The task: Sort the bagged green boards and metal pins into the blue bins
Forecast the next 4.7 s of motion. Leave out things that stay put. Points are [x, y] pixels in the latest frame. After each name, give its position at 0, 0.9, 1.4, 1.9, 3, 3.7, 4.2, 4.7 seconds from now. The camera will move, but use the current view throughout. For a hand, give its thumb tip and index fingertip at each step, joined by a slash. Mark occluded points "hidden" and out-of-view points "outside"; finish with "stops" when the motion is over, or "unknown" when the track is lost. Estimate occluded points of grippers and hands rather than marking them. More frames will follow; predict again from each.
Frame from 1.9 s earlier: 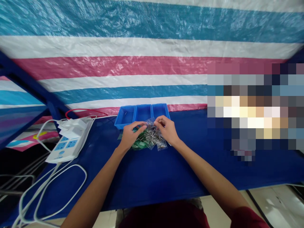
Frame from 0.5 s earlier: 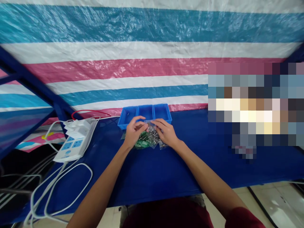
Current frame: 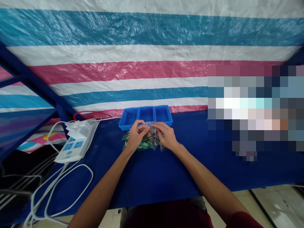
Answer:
small clear bag of parts: [150, 125] [151, 126] [150, 129] [161, 114] stops
right hand: [158, 129]/[151, 126] [157, 128]/[154, 128] [156, 130]/[152, 129] [167, 119]/[166, 116] [158, 127]/[155, 125] [157, 128]/[155, 128] [159, 129]/[153, 125] [159, 128]/[155, 121]

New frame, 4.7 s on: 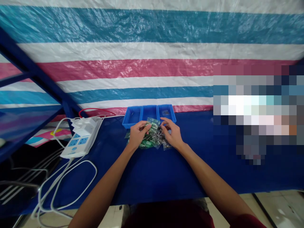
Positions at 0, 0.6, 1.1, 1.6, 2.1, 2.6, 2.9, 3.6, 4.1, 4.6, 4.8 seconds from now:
bagged green board: [152, 124] [150, 114] stops
left hand: [151, 125]/[150, 125] [151, 121]/[151, 117] [154, 132]/[154, 130] [149, 124]/[151, 125] [153, 123]/[152, 121] [156, 123]/[153, 117] [152, 123]/[156, 125] [152, 124]/[152, 125] [155, 126]/[152, 121] [154, 125]/[153, 125] [153, 125]/[151, 120]
right hand: [163, 126]/[160, 120] [166, 124]/[161, 121] [161, 130]/[160, 128] [163, 125]/[161, 124] [162, 125]/[161, 127] [165, 125]/[159, 118] [163, 125]/[160, 125] [162, 127]/[157, 126] [163, 127]/[158, 125] [162, 126]/[159, 122] [162, 127]/[157, 122]

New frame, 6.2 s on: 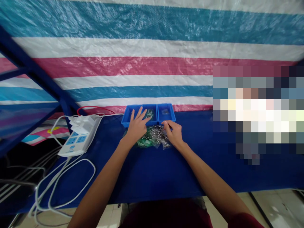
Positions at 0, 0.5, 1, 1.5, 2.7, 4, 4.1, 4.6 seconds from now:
left hand: [145, 121]/[151, 117] [149, 126]/[152, 126] [153, 127]/[153, 127] [153, 123]/[154, 124] [152, 127]/[154, 126] [149, 125]/[153, 123] stops
right hand: [165, 122]/[161, 125] [165, 122]/[163, 125] [164, 127]/[162, 128] [159, 125]/[157, 127] [158, 127]/[156, 131] [160, 126]/[157, 124] [159, 126]/[156, 125] [158, 128]/[155, 127]

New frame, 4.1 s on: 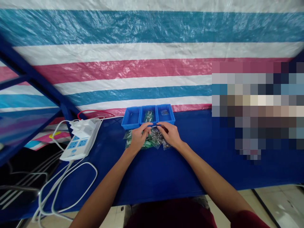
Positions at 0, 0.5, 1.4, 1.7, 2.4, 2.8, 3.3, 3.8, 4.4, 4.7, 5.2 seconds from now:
metal pin: [154, 125] [154, 126] [156, 125] [154, 127] [136, 113] [133, 114] stops
left hand: [150, 127]/[153, 125] [151, 128]/[153, 124] [150, 126]/[153, 125] [153, 128]/[151, 126] [136, 118]/[138, 115] [143, 122]/[147, 121] [148, 128]/[151, 127] [152, 131]/[153, 128] [152, 129]/[151, 130] stops
right hand: [159, 127]/[156, 126] [158, 129]/[154, 129] [161, 126]/[159, 128] [159, 128]/[156, 129] [160, 127]/[157, 127] [155, 133]/[157, 130] [157, 132]/[157, 133] [159, 127]/[158, 130] stops

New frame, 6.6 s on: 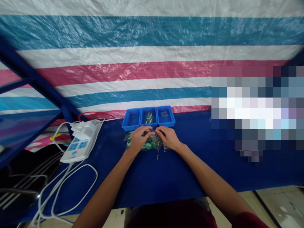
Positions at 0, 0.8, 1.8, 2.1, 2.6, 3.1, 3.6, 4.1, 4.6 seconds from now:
metal pin: [154, 130] [155, 128] [137, 119] [135, 119] [132, 119] stops
metal pin: [158, 156] [158, 156] [158, 156] [158, 156] [157, 156] [151, 154] [160, 121] [154, 127] [153, 123]
left hand: [155, 132]/[152, 129] [150, 130]/[153, 128] [136, 122]/[136, 120] [136, 121]/[136, 120] [142, 125]/[144, 125] [143, 126]/[145, 126] [146, 127]/[148, 126] [151, 130]/[153, 128] [149, 123]/[149, 125]
right hand: [157, 131]/[155, 132] [158, 129]/[157, 132] [161, 128]/[157, 126] [159, 130]/[157, 130] [163, 157]/[156, 156] [153, 156]/[153, 156] [156, 121]/[158, 122] [157, 126]/[158, 127] [155, 123]/[155, 125]

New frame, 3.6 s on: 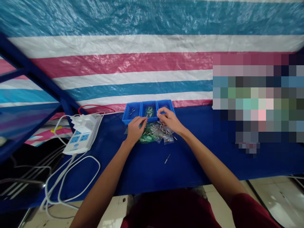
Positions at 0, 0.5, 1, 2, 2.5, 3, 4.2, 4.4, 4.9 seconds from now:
metal pin: [160, 114] [154, 120] [153, 116] [153, 122] stops
left hand: [147, 121]/[148, 120] [151, 124]/[153, 122] [149, 116]/[149, 119] [152, 122]/[152, 123] [149, 119]/[149, 119] [150, 121]/[149, 122] [151, 121]/[150, 122] [152, 122]/[151, 125] [152, 123]/[153, 125]
right hand: [156, 115]/[158, 115] [157, 119]/[158, 120] [155, 117]/[155, 119] [156, 123]/[155, 127] [157, 122]/[157, 128] [159, 121]/[156, 122] [158, 123]/[154, 124] [157, 123]/[155, 124] [155, 124]/[156, 129]

